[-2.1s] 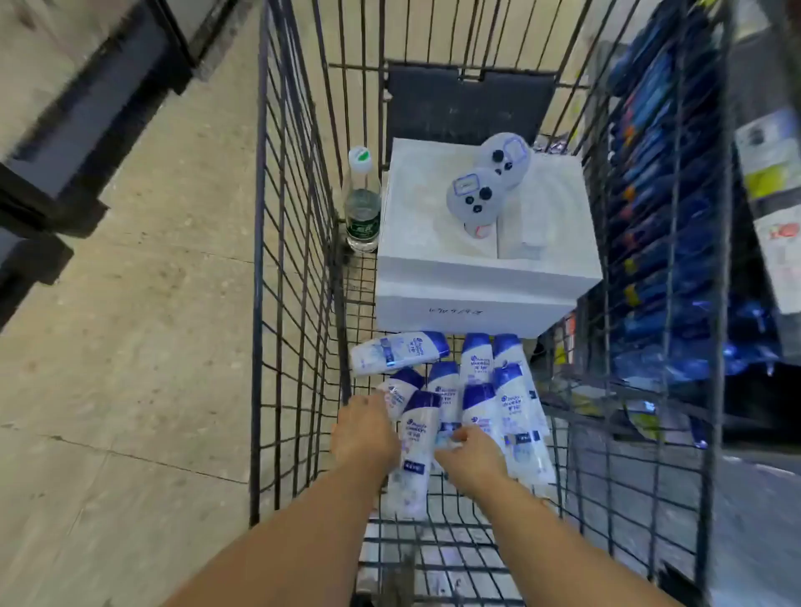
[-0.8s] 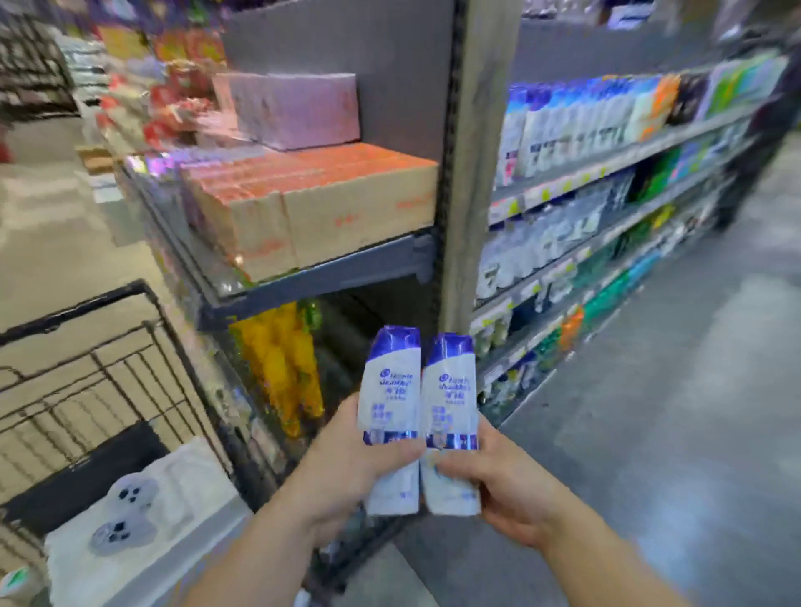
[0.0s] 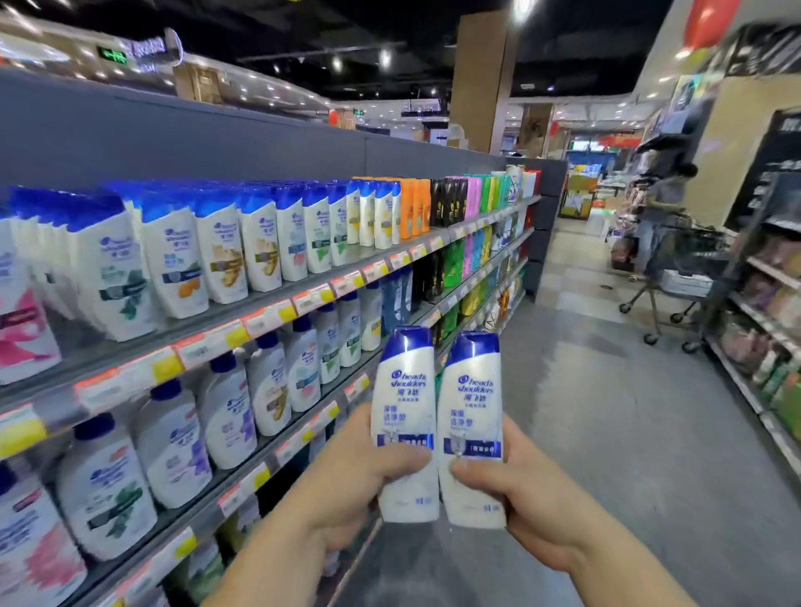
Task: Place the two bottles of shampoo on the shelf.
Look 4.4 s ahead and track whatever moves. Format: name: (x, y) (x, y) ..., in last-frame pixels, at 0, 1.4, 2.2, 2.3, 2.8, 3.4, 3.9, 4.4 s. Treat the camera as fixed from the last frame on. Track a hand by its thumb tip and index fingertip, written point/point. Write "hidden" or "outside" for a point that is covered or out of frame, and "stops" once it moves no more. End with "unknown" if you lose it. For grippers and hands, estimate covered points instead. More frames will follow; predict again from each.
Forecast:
white shampoo bottle with blue cap: (405, 426) (368, 210) (372, 211) (374, 211) (356, 207) (344, 206) (387, 181) hidden
white shampoo bottle with blue cap: (472, 429) (341, 212) (326, 207) (334, 205) (334, 205) (334, 205) (334, 205) hidden
left hand: (425, 463)/(441, 419) (370, 234)/(360, 220) (379, 237)/(361, 222) (381, 235)/(364, 220) (362, 235)/(335, 224) (359, 246)/(342, 239) (379, 226)/(374, 218) outside
right hand: (452, 482)/(438, 414) (342, 240)/(332, 227) (329, 220)/(325, 212) (358, 170)/(355, 166) (350, 192)/(333, 183) (336, 189)/(323, 180) (377, 198)/(382, 200) (212, 567)/(228, 575)

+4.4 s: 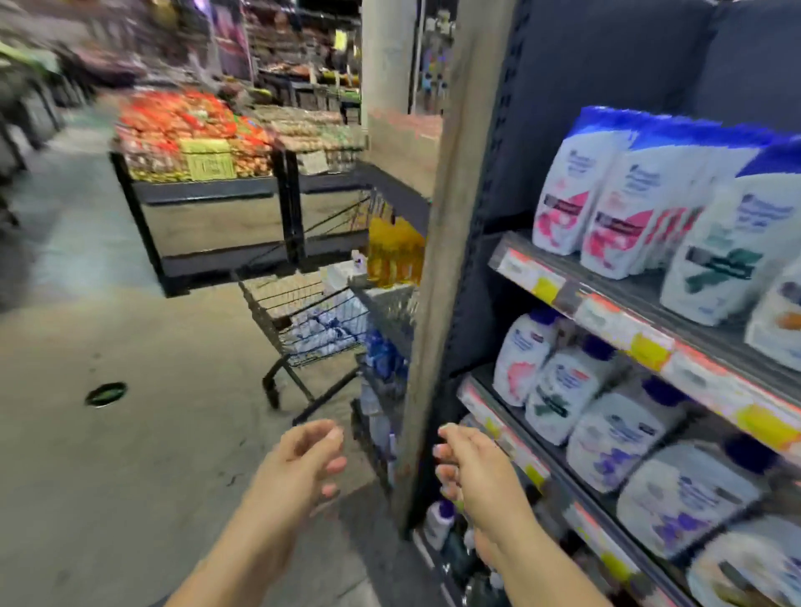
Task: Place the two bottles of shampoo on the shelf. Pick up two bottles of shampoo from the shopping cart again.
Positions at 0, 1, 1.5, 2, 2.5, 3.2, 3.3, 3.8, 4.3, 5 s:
white shampoo bottle with blue cap: hidden (294, 240) (318, 304) (319, 317) (297, 263) (270, 282) (272, 309) outside hidden hidden
white shampoo bottle with blue cap: hidden (281, 258) (300, 320) (300, 331) (301, 273) (232, 284) (217, 314) hidden hidden hidden
left hand: (338, 429)/(343, 428) (283, 239)/(285, 243) (316, 298)/(316, 301) (307, 319)/(319, 310) (299, 268)/(304, 268) (249, 291)/(275, 293) (247, 323)/(273, 324) unknown
right hand: (444, 428)/(434, 440) (318, 262)/(312, 263) (299, 319)/(305, 329) (291, 325)/(300, 338) (301, 274)/(304, 279) (249, 289)/(278, 300) (237, 318)/(275, 329) outside unknown

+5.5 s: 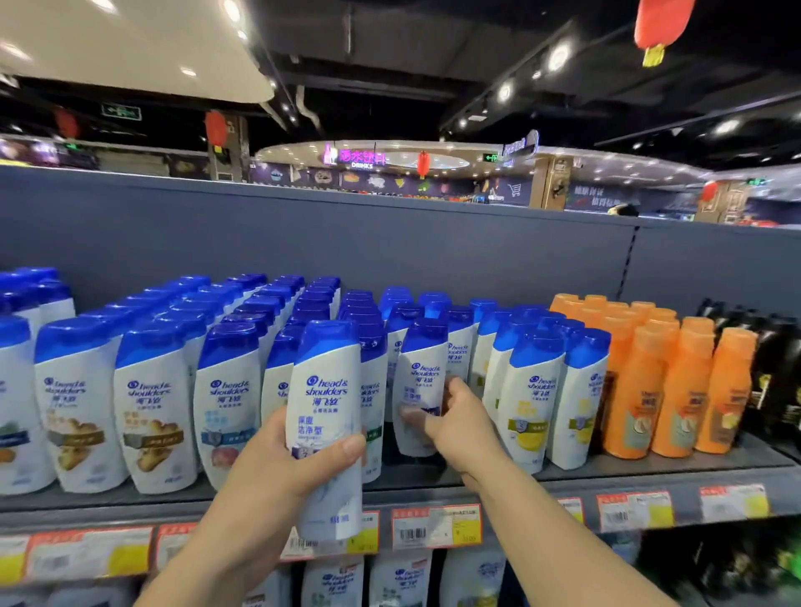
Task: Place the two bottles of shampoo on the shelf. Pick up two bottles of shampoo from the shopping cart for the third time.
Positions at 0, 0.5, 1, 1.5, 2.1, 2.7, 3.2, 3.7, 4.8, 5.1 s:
white shampoo bottle with blue cap: (325, 429) (327, 431) (430, 421) (456, 374) stops
white shampoo bottle with blue cap: (419, 387) (406, 378) (406, 374) stops
left hand: (378, 458)/(354, 411) (374, 453)/(348, 411) (463, 447)/(438, 410) (497, 460)/(476, 423) (478, 454)/(463, 426) (480, 452)/(471, 421) (482, 455)/(470, 421) outside outside outside
right hand: (398, 418)/(418, 387) (392, 434)/(411, 403) (425, 343)/(412, 321) (454, 339)/(450, 317) (418, 293)/(424, 293) (400, 291)/(404, 296) (441, 285)/(444, 291) outside outside outside

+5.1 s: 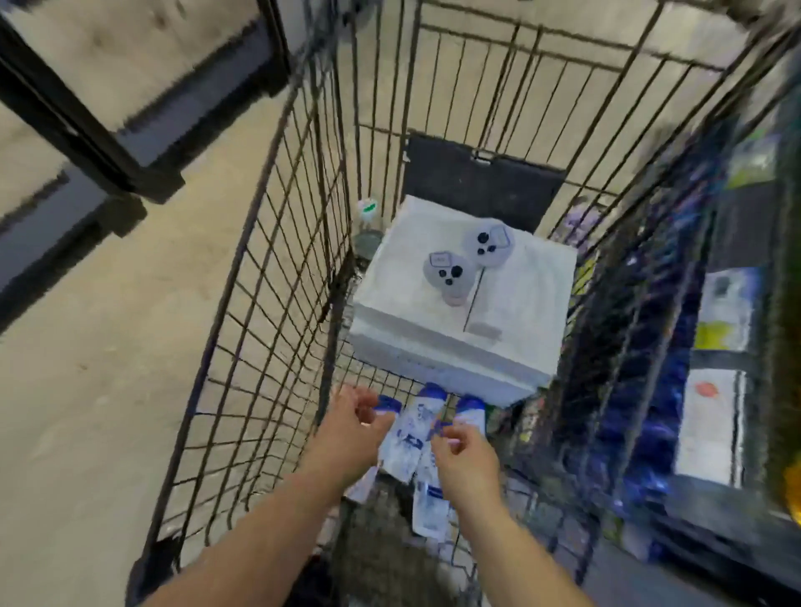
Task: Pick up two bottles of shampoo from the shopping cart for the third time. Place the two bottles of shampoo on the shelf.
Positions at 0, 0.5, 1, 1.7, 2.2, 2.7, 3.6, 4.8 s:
white shampoo bottle with blue cap: (373, 451) (371, 438) (406, 454) hidden hidden hidden hidden hidden
white shampoo bottle with blue cap: (432, 491) (433, 466) (461, 506) hidden hidden hidden hidden hidden
left hand: (390, 414)/(380, 405) (390, 462)/(365, 447) (426, 507)/(438, 466) unknown
right hand: (432, 436)/(437, 437) (409, 489)/(440, 481) (413, 529)/(433, 494) unknown

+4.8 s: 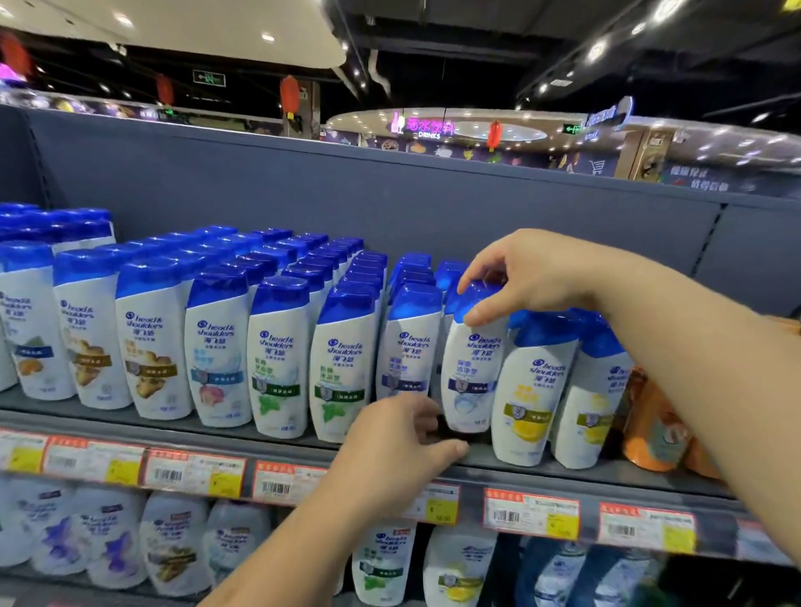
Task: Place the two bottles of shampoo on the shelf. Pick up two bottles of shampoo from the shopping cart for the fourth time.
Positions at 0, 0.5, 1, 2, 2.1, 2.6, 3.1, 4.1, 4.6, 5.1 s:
left hand: (471, 445)/(458, 412) (469, 449)/(461, 418) (480, 449)/(469, 421) outside outside outside outside outside outside unknown
right hand: (458, 323)/(456, 295) (455, 327)/(458, 294) (453, 329)/(462, 290) outside outside outside outside outside outside unknown

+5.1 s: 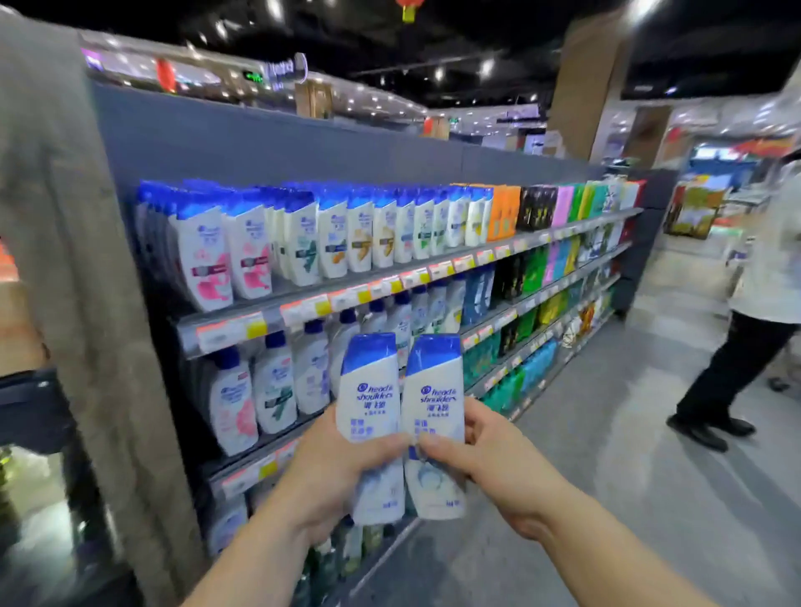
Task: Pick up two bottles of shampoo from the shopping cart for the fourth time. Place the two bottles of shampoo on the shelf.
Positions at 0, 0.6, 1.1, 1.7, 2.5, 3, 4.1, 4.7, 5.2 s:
white shampoo bottle with blue cap: (370, 428) (466, 261) (447, 229) (437, 230) (476, 214) (465, 218) (459, 217) stops
white shampoo bottle with blue cap: (434, 426) (493, 261) (470, 213) (447, 220) (447, 221) (447, 221) (447, 221) (451, 219) (456, 215)
left hand: (415, 458)/(408, 411) (493, 263)/(478, 252) (469, 232)/(455, 221) (463, 230)/(439, 225) (491, 221)/(478, 212) (487, 241)/(478, 236) (487, 245)/(474, 236) (481, 243)/(469, 239) (481, 244)/(467, 238)
right hand: (419, 451)/(416, 418) (484, 271)/(481, 262) (465, 223)/(463, 211) (448, 244)/(450, 232) (483, 191)/(470, 184) (467, 199)/(456, 190) (458, 182)/(449, 186) (455, 189)/(446, 185) (465, 193)/(457, 187)

